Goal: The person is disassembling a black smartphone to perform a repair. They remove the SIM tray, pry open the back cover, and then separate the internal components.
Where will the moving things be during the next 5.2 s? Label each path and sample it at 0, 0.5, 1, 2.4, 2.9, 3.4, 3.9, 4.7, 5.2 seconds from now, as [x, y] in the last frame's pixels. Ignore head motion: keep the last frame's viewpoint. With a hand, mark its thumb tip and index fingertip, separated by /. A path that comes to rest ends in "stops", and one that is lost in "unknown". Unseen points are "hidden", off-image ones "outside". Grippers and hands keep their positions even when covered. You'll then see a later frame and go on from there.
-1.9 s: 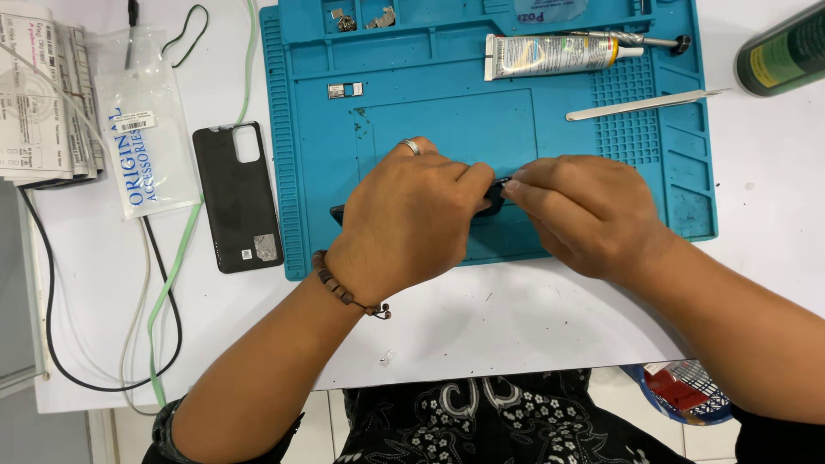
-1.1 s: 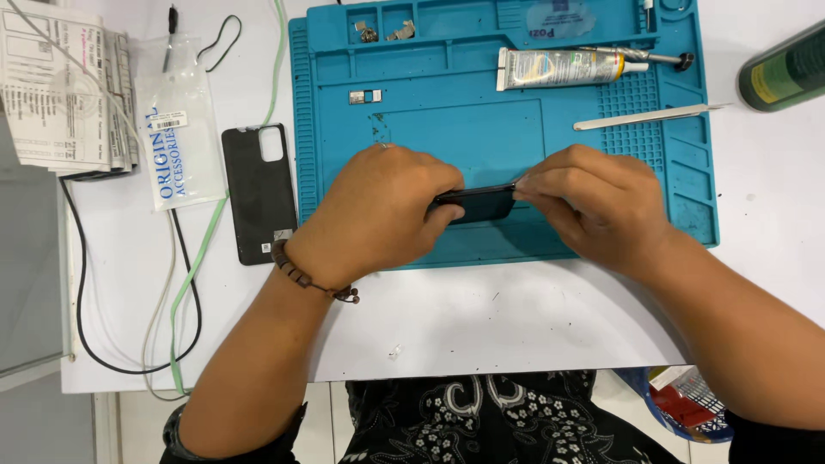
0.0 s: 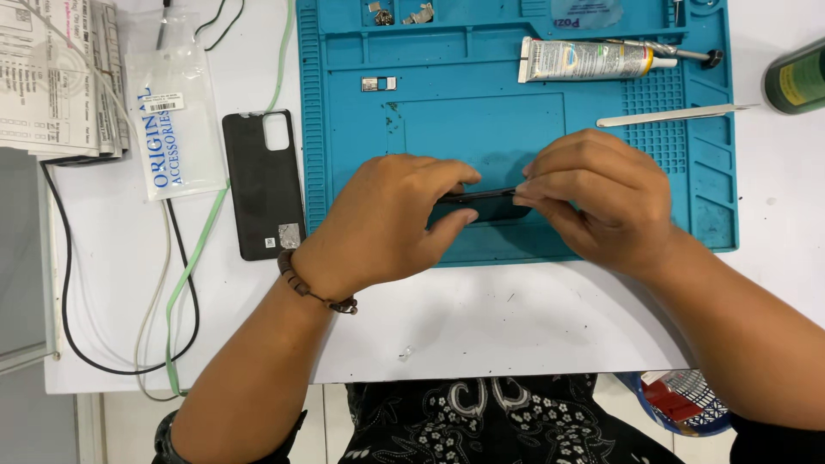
black smartphone body: [477, 205] [460, 209] [443, 208] [466, 203] [494, 119] [504, 147] [506, 138] [506, 129] [518, 121]
small thin metal pry tool: [518, 192] [481, 200] [448, 203] [606, 117] hidden hidden hidden hidden hidden
left hand: [471, 217]/[475, 182] [468, 213]/[458, 210] [458, 211]/[445, 217] [455, 210]/[454, 212] [469, 155]/[467, 134] [483, 189]/[504, 141] [483, 198]/[503, 161] [476, 197]/[464, 207] [479, 209]/[472, 205]
right hand: [517, 188]/[524, 193] [487, 197]/[491, 201] [452, 205]/[460, 201] [622, 83]/[613, 99] [563, 141]/[536, 85] [513, 161]/[502, 108] [502, 173]/[513, 98] [487, 179]/[521, 88] [481, 179]/[527, 93]

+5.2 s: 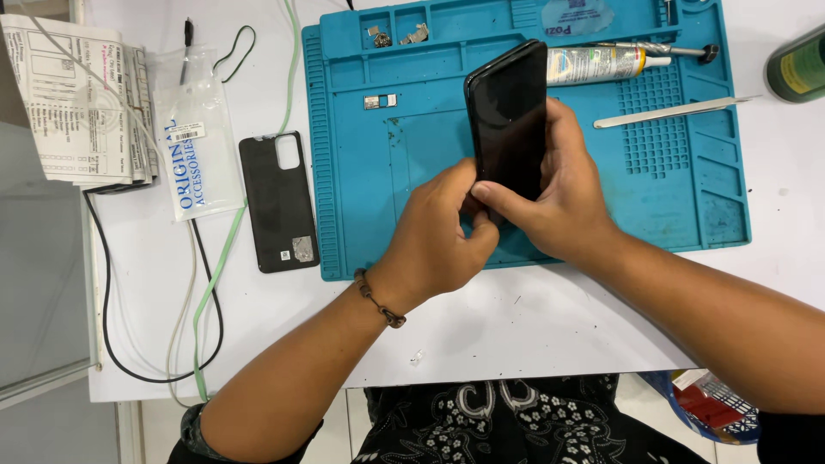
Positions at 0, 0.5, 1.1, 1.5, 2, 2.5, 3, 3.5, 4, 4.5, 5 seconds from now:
black smartphone body: [509, 129] [525, 127] [548, 112] [567, 106] [583, 101] [497, 131] [483, 159] [490, 168] [487, 156] [487, 150] [494, 130]
left hand: [478, 215]/[470, 211] [478, 223]/[486, 206] [484, 220]/[511, 153] [483, 215]/[517, 144] [498, 208]/[519, 146] [422, 146]/[442, 114] [424, 140]/[434, 118] [402, 165]/[440, 142] [403, 165]/[437, 131] [415, 167]/[444, 129] [412, 156]/[422, 91]
right hand: [477, 186]/[517, 102] [483, 177]/[520, 117] [510, 155]/[538, 127] [523, 146]/[546, 126] [561, 136]/[556, 130] [538, 145]/[606, 42] [494, 194]/[512, 106] [499, 190]/[508, 106] [501, 192]/[510, 99] [501, 189]/[512, 93] [502, 182]/[523, 75]

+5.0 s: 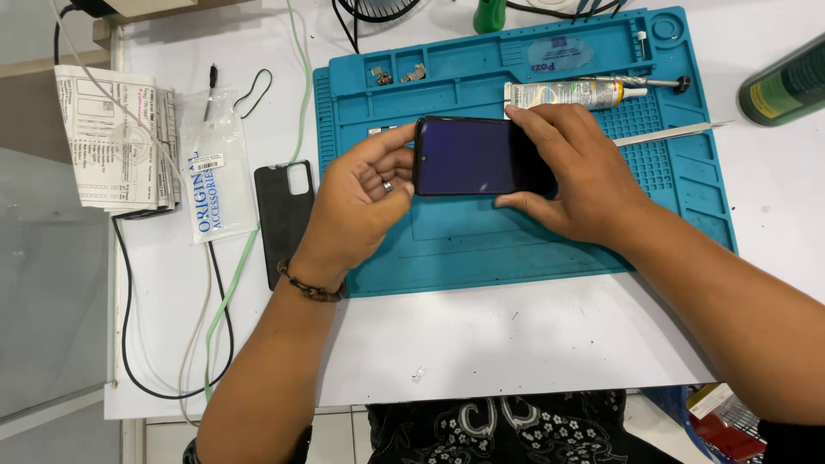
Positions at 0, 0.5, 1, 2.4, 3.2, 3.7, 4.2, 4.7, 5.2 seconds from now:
black smartphone body: [487, 157] [484, 153] [478, 151] [474, 165] [482, 158] [491, 150] [495, 140] stops
left hand: [412, 182]/[421, 124] [406, 170]/[415, 123] [404, 163]/[408, 124] [452, 187]/[416, 109] [445, 188]/[415, 116] [441, 185]/[411, 112] [434, 180]/[406, 110] [425, 177]/[403, 104] [421, 177]/[402, 104]
right hand: [497, 204]/[511, 109] [492, 204]/[513, 107] [485, 204]/[511, 110] [488, 214]/[483, 152] [512, 195]/[472, 168] [527, 174]/[475, 159] [534, 153]/[487, 155] [539, 146]/[492, 156] [541, 145]/[495, 150]

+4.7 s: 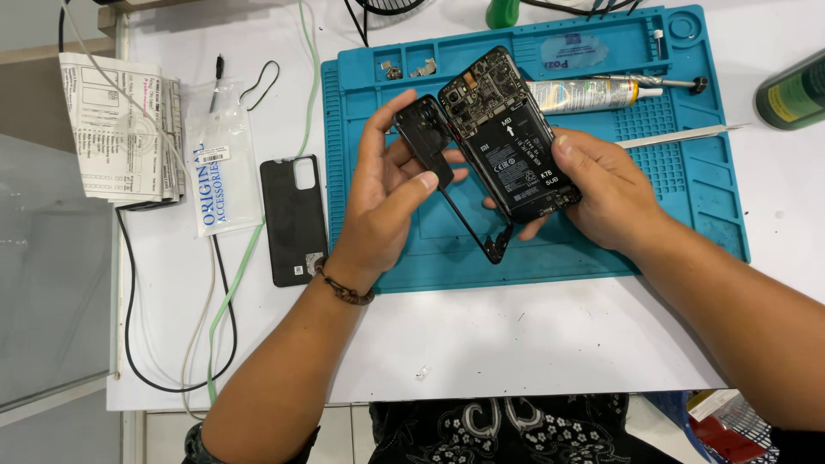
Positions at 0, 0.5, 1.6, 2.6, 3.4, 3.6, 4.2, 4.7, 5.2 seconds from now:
black smartphone body: [508, 135] [509, 136] [515, 152] [516, 142] [509, 153] [508, 153] [534, 170] [521, 199] [501, 195]
black plastic phone midframe: [454, 179] [453, 181] [488, 198] [499, 202] [498, 202] [495, 197] [428, 194] [440, 222] [450, 209]
left hand: [434, 174]/[413, 99] [429, 174]/[411, 99] [498, 228]/[451, 135] [525, 249]/[464, 143] [494, 218]/[449, 134] [511, 227]/[457, 132] [393, 198]/[401, 88] [400, 216]/[436, 108] [429, 197]/[422, 105]
right hand: [551, 145]/[501, 155] [553, 144]/[504, 148] [521, 180]/[504, 158] [512, 179]/[503, 157] [513, 176]/[522, 149] [507, 183]/[515, 156] [543, 154]/[550, 97] [498, 197]/[504, 132] [486, 216]/[497, 157]

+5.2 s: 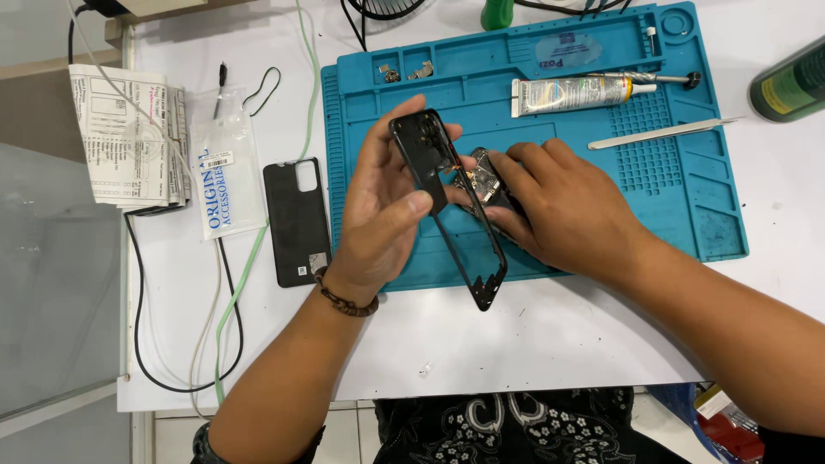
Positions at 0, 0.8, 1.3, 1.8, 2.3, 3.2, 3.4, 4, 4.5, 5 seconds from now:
black smartphone body: [500, 193] [513, 211] stops
black plastic phone midframe: [449, 206] [482, 168] [485, 170] [484, 170] [484, 167] [488, 162] [488, 160] [487, 160] [482, 162] [485, 155]
black camera lens cover: hidden [422, 164] [427, 164] [424, 166] [427, 162] [429, 154] [431, 151] [394, 129] [378, 125] [355, 104]
left hand: [427, 194]/[419, 106] [393, 146]/[406, 134] [401, 146]/[418, 150] [397, 143]/[408, 136] [401, 143]/[420, 149] [435, 176]/[412, 114] [435, 170]/[429, 121] [386, 139]/[407, 126] [366, 137]/[394, 138] [349, 117]/[366, 106]
right hand: [485, 213]/[495, 155] [542, 161]/[519, 159] [543, 148]/[521, 147] [539, 149]/[519, 146] [543, 147]/[523, 142] stops

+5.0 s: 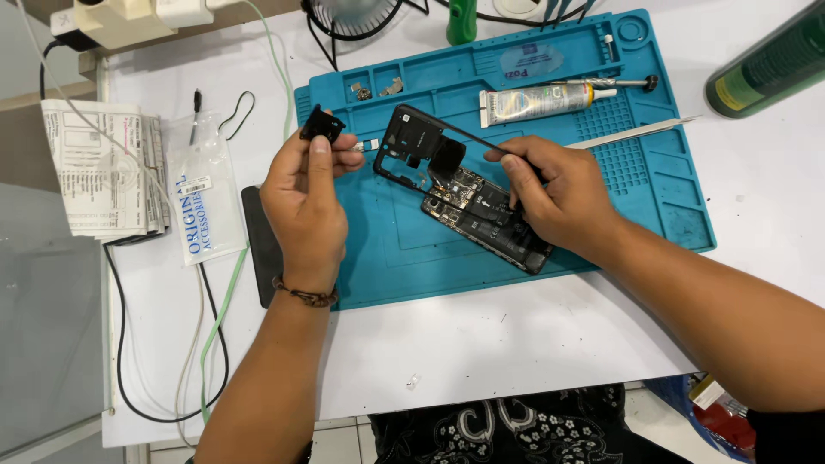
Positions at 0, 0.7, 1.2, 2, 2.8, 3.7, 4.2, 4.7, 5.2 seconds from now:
black plastic phone midframe: [454, 168] [456, 165] [453, 172] [463, 171] [462, 163] [457, 160] [446, 155] [368, 91] [367, 93]
black camera lens cover: [322, 126] [330, 149] [327, 146] [317, 126] [363, 118] [378, 112] stops
left hand: [317, 139]/[333, 127] [321, 148]/[311, 136] [318, 139]/[301, 125] [303, 139]/[288, 106] [344, 130]/[342, 110] [363, 122]/[364, 106] [366, 151]/[380, 140] [303, 111]/[308, 97] [308, 116]/[306, 114]
right hand: [510, 151]/[489, 151] [507, 159]/[488, 154] [509, 161]/[489, 159] [514, 153]/[497, 152] [518, 143]/[498, 143] [520, 141]/[499, 142] [525, 146]/[501, 128] [483, 230]/[488, 167] [492, 256]/[494, 168]

